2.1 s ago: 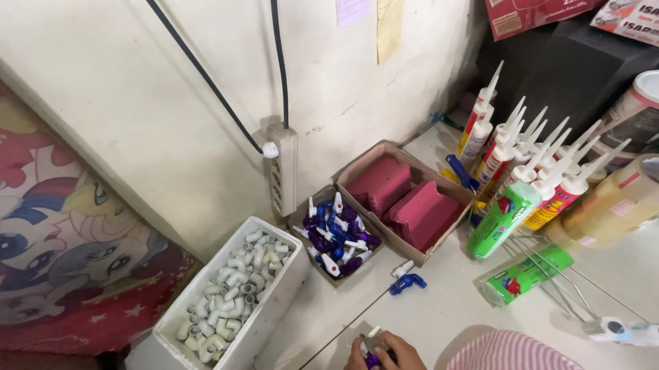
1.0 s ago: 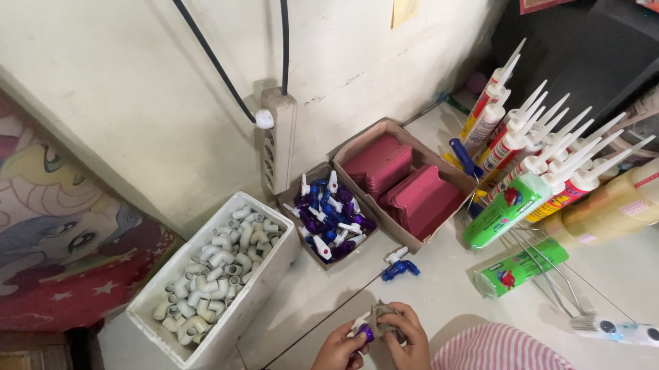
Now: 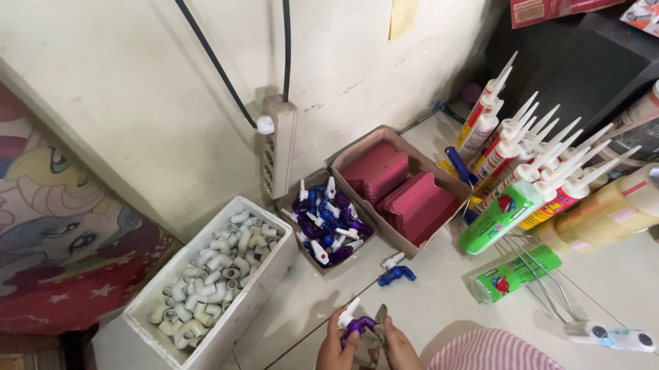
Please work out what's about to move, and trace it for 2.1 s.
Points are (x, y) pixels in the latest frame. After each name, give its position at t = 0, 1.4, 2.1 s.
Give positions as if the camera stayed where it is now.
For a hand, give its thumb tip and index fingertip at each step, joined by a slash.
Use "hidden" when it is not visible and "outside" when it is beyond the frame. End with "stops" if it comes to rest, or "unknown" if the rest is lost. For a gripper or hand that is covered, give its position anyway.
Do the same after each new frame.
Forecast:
purple plastic tap with white handle: (355, 323) (365, 339) (365, 345)
grey-brown cloth: (380, 329) (372, 321) (383, 344)
left hand: (357, 330)/(345, 309) (349, 325)/(362, 312) (354, 328)/(356, 315)
right hand: (388, 313)/(368, 326) (388, 320)/(377, 299) (376, 328)/(377, 321)

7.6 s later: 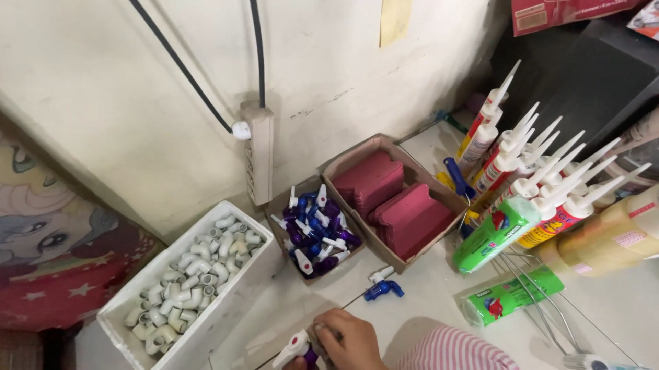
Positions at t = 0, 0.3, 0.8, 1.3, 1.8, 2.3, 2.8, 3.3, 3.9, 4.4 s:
blue plastic tap with white handle: (383, 286) (383, 286) (383, 286) (334, 337) outside (279, 364) (253, 351) (259, 352) outside hidden
grey-brown cloth: (323, 341) (394, 295) (421, 292) (401, 299) (314, 361) (432, 296) (301, 369) (436, 296) (406, 285) (280, 349)
right hand: (322, 326)/(315, 326) (412, 263)/(402, 259) (464, 272)/(453, 265) (420, 262)/(407, 262) (315, 353)/(310, 342) (428, 302)/(431, 299) outside (433, 298)/(439, 299) (414, 286)/(412, 283) outside/(284, 341)

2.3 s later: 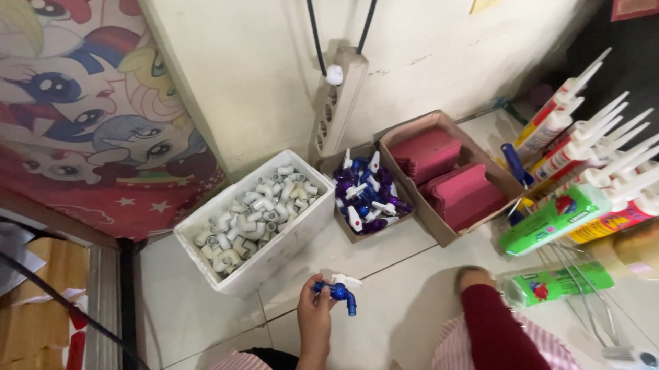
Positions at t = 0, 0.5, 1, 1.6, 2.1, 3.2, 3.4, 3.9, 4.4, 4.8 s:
blue plastic tap with white handle: (339, 292) (313, 279) (317, 281) (342, 302) hidden (367, 309) (328, 299) (337, 289) (390, 268) (441, 247)
grey-brown cloth: (468, 272) (341, 311) (478, 269) (463, 246) (337, 281) (370, 289) (377, 301) (352, 289) (348, 294) (425, 236)
left hand: (324, 287)/(322, 277) (294, 278)/(291, 272) (304, 276)/(306, 266) (329, 271)/(339, 261) (336, 282)/(352, 276) (360, 299)/(348, 267) (321, 286)/(332, 279) (322, 279)/(345, 272) (387, 311)/(395, 300) (440, 266)/(446, 264)
right hand: (465, 277)/(467, 275) (340, 327)/(331, 315) (476, 270)/(480, 273) (471, 247)/(468, 246) (335, 312)/(340, 276) (377, 269)/(376, 279) (382, 267)/(369, 264) (346, 295)/(339, 280) (363, 287)/(354, 279) (437, 236)/(425, 245)

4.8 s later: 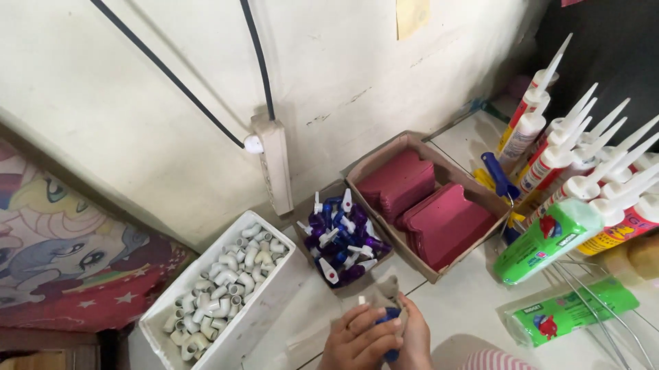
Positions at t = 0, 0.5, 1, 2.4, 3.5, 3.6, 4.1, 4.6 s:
blue plastic tap with white handle: (387, 321) (335, 251) hidden hidden hidden hidden hidden hidden
grey-brown cloth: (383, 296) (378, 308) (359, 332) outside hidden hidden hidden hidden
white foam box: (220, 296) (220, 296) (255, 316) (317, 342) (402, 321) (406, 321) (413, 297) (466, 274)
heap of white pipe elbows: (222, 292) (222, 292) (252, 317) outside stops
left hand: (385, 347)/(396, 340) (329, 296)/(308, 257) (294, 368)/(292, 344) outside (284, 363)/outside (275, 356)/(278, 348) (314, 354)/(282, 335) (306, 351)/(288, 335)
right hand: (397, 293)/(383, 307) (403, 290)/(390, 281) (374, 296)/(366, 292) (409, 350)/(409, 343) (492, 294)/(489, 274) (499, 284)/(495, 265) (509, 261)/(503, 248) (514, 280)/(505, 267)

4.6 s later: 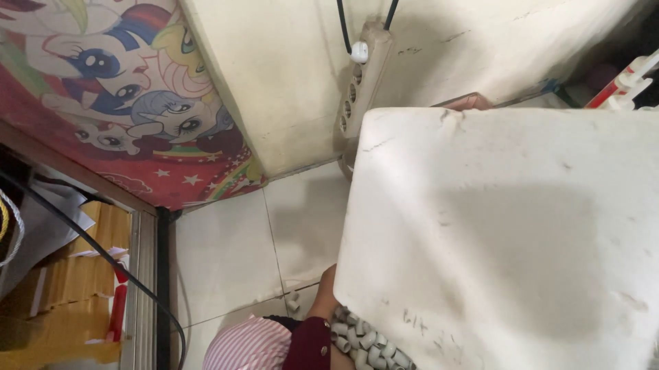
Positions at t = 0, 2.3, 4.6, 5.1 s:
white foam box: (499, 242) (280, 197) stops
left hand: (339, 269)/(324, 254) (302, 273)/(298, 261) unknown
right hand: (544, 256)/(538, 245) (364, 195)/(369, 187) unknown

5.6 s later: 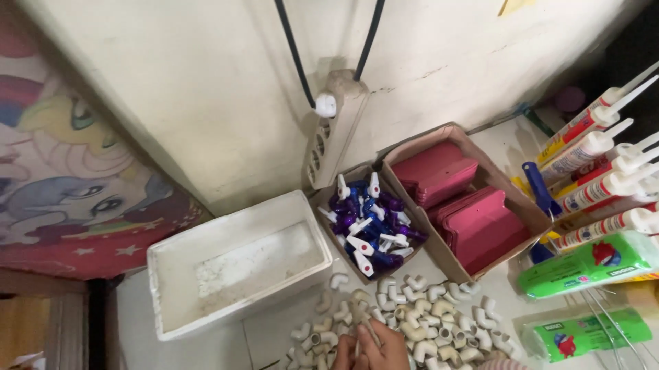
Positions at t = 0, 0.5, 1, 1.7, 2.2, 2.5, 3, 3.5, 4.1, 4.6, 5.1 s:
grey-brown cloth: (368, 333) (357, 359) outside (353, 347) outside (365, 368) outside outside (333, 354) (371, 340) outside
white pipe elbow: hidden (342, 339) (339, 352) (345, 336) (350, 361) (271, 308) (286, 273) stops
left hand: (359, 332)/(371, 354) (324, 330)/(347, 351) (339, 338)/outside (337, 343)/(336, 308) outside/(363, 337) (281, 321)/(254, 286) outside (286, 368)/outside (337, 347)/(342, 327) (327, 339)/(330, 309) (342, 339)/(346, 312)
right hand: (361, 327)/(364, 342) (371, 340)/(345, 323) (359, 367)/outside (348, 352)/(343, 332) (372, 339)/(364, 351) (381, 320)/(361, 328) (358, 333)/(346, 355) (363, 353)/outside (346, 368)/(343, 342) (388, 312)/(373, 307) (363, 331)/(373, 355)

